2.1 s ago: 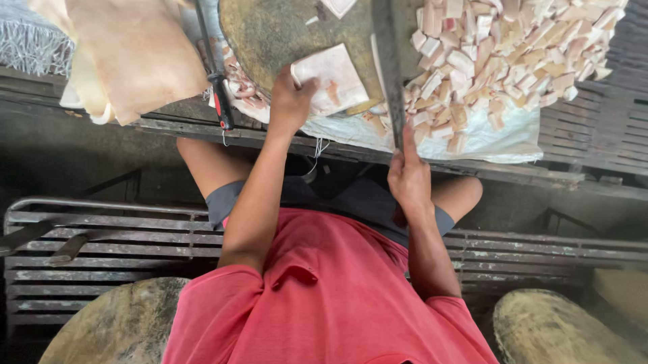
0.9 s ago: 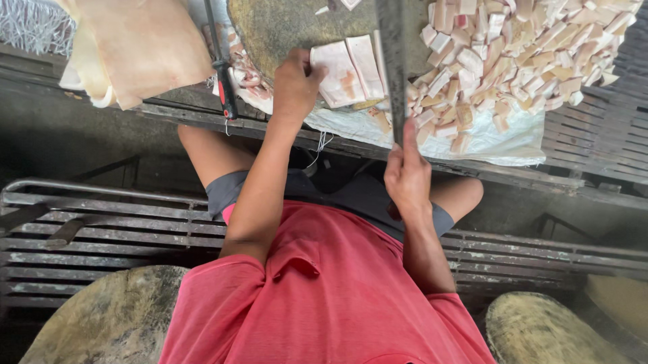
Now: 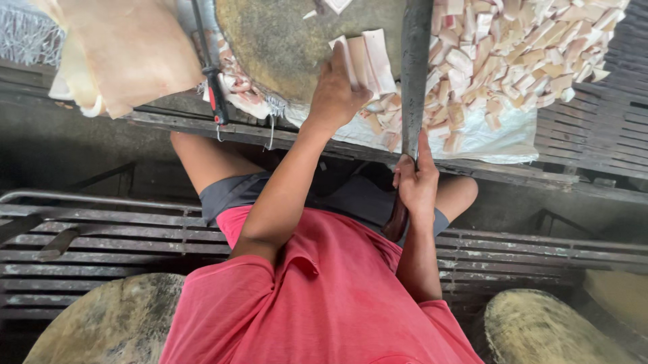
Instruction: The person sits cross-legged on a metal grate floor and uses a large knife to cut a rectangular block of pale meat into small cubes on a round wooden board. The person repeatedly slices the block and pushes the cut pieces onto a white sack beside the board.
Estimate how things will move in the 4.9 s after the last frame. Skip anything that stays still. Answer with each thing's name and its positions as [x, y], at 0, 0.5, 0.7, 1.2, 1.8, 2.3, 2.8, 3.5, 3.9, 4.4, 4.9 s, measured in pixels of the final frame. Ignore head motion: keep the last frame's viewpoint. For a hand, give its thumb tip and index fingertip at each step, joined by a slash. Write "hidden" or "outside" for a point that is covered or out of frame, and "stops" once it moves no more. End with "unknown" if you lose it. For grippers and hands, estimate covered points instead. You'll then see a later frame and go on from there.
large knife: [413, 91] [381, 106] [369, 90] [405, 42] [406, 69] [321, 71] [377, 86] [468, 96] [410, 83] [427, 85] [416, 89]
rectangular block of pale meat: [362, 63] [367, 55] [347, 34] outside outside hidden hidden hidden hidden hidden hidden
pale meat strip: hidden hidden hidden hidden hidden [275, 55] [335, 39] [358, 93] [362, 88] [367, 88] [360, 93]
left hand: [368, 93]/[334, 44] [385, 86]/[335, 37] [372, 61]/[333, 19] outside outside [273, 50]/[267, 48] [331, 53]/[320, 42] [339, 112]/[345, 90] [350, 102]/[349, 86] [345, 102]/[353, 88] [345, 100]/[347, 91]
right hand: [407, 161]/[423, 129] [389, 171]/[399, 140] [379, 161]/[390, 128] [401, 111]/[417, 77] [396, 138]/[416, 101] [353, 147]/[352, 113] [385, 161]/[400, 131] [432, 169]/[468, 151] [408, 164]/[425, 136] [417, 171]/[438, 143] [406, 174]/[429, 152]

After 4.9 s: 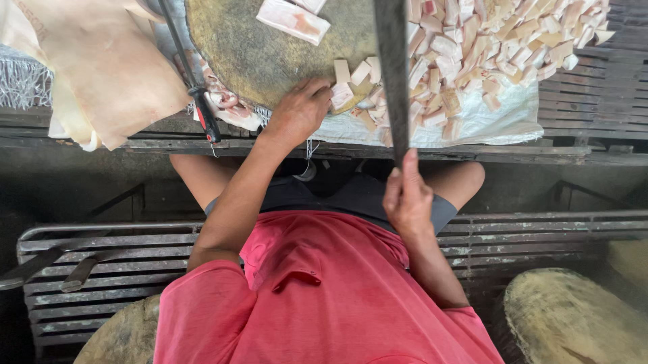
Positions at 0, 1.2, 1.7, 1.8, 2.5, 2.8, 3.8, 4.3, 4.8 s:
large knife: [395, 86] [413, 82] [386, 80] [416, 83] [361, 79] [338, 82] [390, 76] [393, 72] [403, 73]
pale meat strip with reddish streak: [293, 20] [342, 80] [333, 89] [333, 87] [327, 91] [328, 92] hidden hidden hidden
left hand: [327, 104]/[328, 95] [329, 105]/[329, 75] [320, 115]/[318, 94] [311, 117]/[315, 93] [311, 108]/[316, 93] [311, 107]/[316, 95] unknown
right hand: [397, 172]/[415, 148] [413, 155]/[429, 123] [398, 158]/[409, 130] [409, 157]/[430, 133] [389, 161]/[395, 131] [370, 172]/[370, 141] [403, 148]/[413, 117] [403, 145]/[414, 114] [409, 142]/[421, 111]

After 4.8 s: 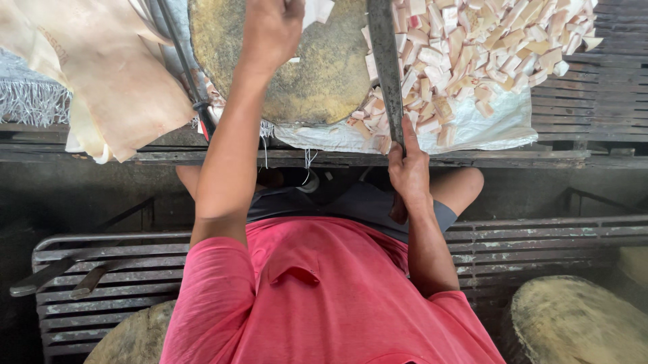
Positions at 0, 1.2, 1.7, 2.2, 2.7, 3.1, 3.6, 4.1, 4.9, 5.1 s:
large knife: [389, 81] [297, 109] [354, 96] [363, 94] [359, 89] [336, 94] [341, 93] [366, 93] [320, 108] [340, 100]
pale meat strip: [309, 10] [230, 95] [298, 76] [323, 94] [319, 96] [315, 100] [310, 106] [330, 87] [330, 87] hidden
pale meat strip: [322, 10] [303, 85] [346, 66] [340, 66] [340, 66] [340, 66] [340, 66] hidden hidden hidden
pale meat strip: hidden hidden hidden hidden hidden hidden hidden hidden [244, 35] [284, 63]
left hand: [295, 1]/outside [236, 105]/[220, 100] [302, 92]/[283, 74] [315, 113]/[309, 86] [302, 119]/[301, 95] [300, 119]/[301, 104] [299, 119]/[297, 109] [290, 68]/[295, 55] [249, 36]/[243, 19] [278, 66]/[277, 50]
right hand: [398, 146]/[408, 116] [339, 173]/[336, 144] [376, 159]/[381, 130] [380, 157]/[387, 131] [383, 165]/[386, 129] [370, 165]/[370, 134] [372, 171]/[373, 140] [379, 159]/[389, 128] [361, 184]/[362, 154] [369, 172]/[372, 143]

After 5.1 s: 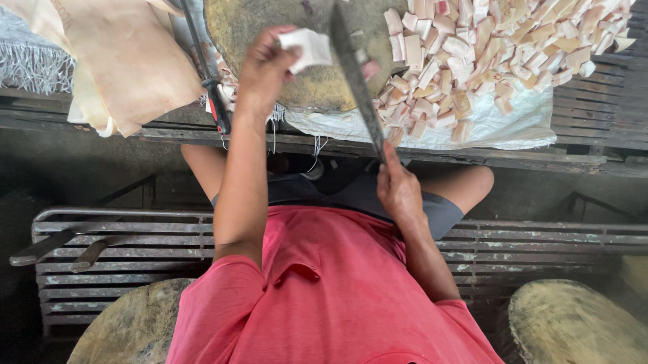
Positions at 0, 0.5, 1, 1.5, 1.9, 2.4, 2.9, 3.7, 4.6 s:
large knife: [359, 91] [398, 82] [385, 81] [335, 85] [333, 83] [338, 94] [385, 81] [364, 84] [355, 78]
pale meat strip: [306, 48] [330, 83] [332, 83] [328, 86] [323, 86] [342, 77] hidden hidden hidden
pale meat strip: hidden hidden hidden hidden hidden outside [336, 1] [336, 92] [330, 88]
left hand: [298, 51]/[298, 33] [315, 89]/[310, 77] [316, 85]/[314, 76] [314, 85]/[312, 77] [316, 89]/[307, 76] outside [315, 23]/outside [313, 117]/[316, 98] [320, 110]/[320, 99]
right hand: [383, 168]/[389, 139] [394, 155]/[412, 134] [390, 157]/[401, 133] [372, 168]/[370, 137] [368, 171]/[367, 139] [379, 178]/[382, 147] [399, 156]/[409, 127] [388, 165]/[393, 133] [385, 166]/[388, 133]

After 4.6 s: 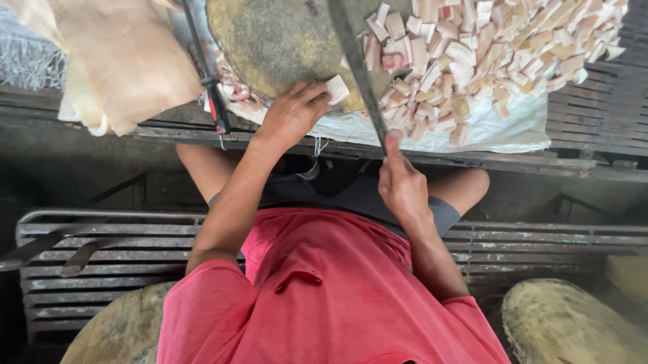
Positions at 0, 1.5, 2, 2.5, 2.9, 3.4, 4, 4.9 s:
large knife: [361, 79] [391, 61] [399, 68] [404, 76] [418, 80] [367, 75] [421, 85] [394, 80]
pale meat strip: hidden hidden [358, 47] [345, 85] [344, 87] [344, 86] [368, 72] [348, 80]
right hand: [389, 167]/[393, 135] [412, 146]/[421, 116] [409, 145]/[421, 113] [399, 158]/[415, 135] [408, 159]/[432, 138] [385, 168]/[391, 136] [415, 162]/[436, 133] [398, 152]/[413, 123]

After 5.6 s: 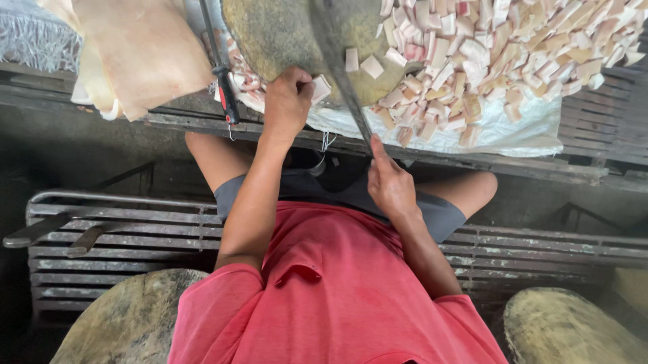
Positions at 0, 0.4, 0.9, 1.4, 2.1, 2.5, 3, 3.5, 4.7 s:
large knife: [344, 83] [366, 80] [338, 92] [502, 28] [451, 68] [431, 78] [397, 85] [354, 86] [388, 77]
pale meat strip: [319, 89] [340, 73] [340, 73] hidden hidden hidden hidden hidden hidden
meat strip with red stamp: hidden hidden hidden hidden outside outside [314, 81] [303, 97] [374, 76]
pale meat strip: hidden hidden hidden hidden hidden outside [325, 39] stops
left hand: [312, 83]/[306, 80] [306, 80]/[308, 75] [274, 40]/[273, 18] outside outside outside [313, 93]/[310, 91] [304, 100]/[303, 105] [340, 98]/[349, 80]
right hand: [374, 166]/[377, 135] [382, 168]/[388, 138] [381, 174]/[382, 145] [487, 105]/[512, 69] [438, 126]/[458, 96] [420, 139]/[440, 109] [399, 158]/[415, 129] [381, 156]/[387, 133] [405, 161]/[410, 130]

